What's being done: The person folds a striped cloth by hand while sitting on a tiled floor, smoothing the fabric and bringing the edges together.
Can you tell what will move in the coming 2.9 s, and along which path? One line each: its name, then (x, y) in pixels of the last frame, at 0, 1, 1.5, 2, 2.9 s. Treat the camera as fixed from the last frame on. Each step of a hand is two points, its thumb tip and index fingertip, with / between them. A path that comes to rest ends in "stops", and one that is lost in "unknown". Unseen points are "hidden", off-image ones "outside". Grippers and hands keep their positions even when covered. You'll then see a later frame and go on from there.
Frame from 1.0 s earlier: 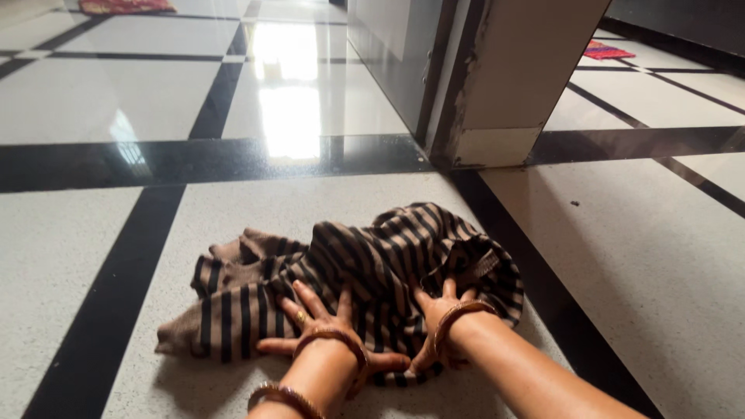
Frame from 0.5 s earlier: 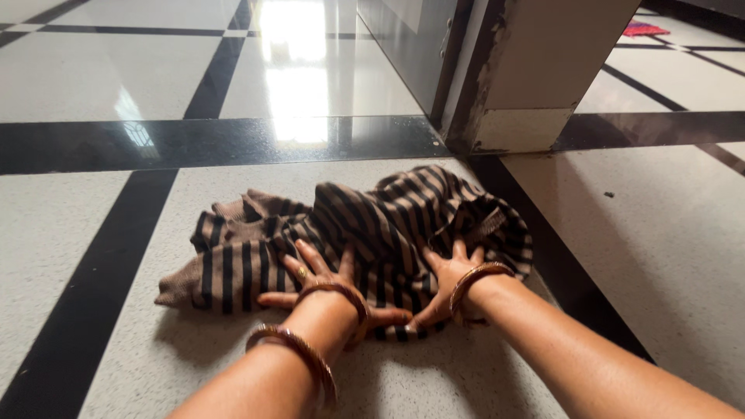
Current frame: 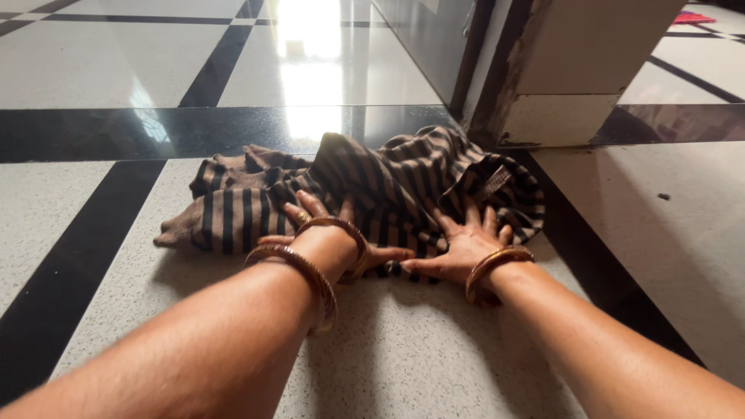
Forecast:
brown and black striped cloth: (368, 199) (367, 229) (391, 232) (404, 268) (399, 291)
left hand: (411, 255)/(349, 200) (398, 310)/(331, 239) (424, 325)/(358, 243) (445, 387)/(363, 286) outside/(358, 321)
right hand: (408, 272)/(436, 208) (398, 322)/(425, 238) (422, 343)/(449, 251) (444, 405)/(466, 285) outside/(467, 314)

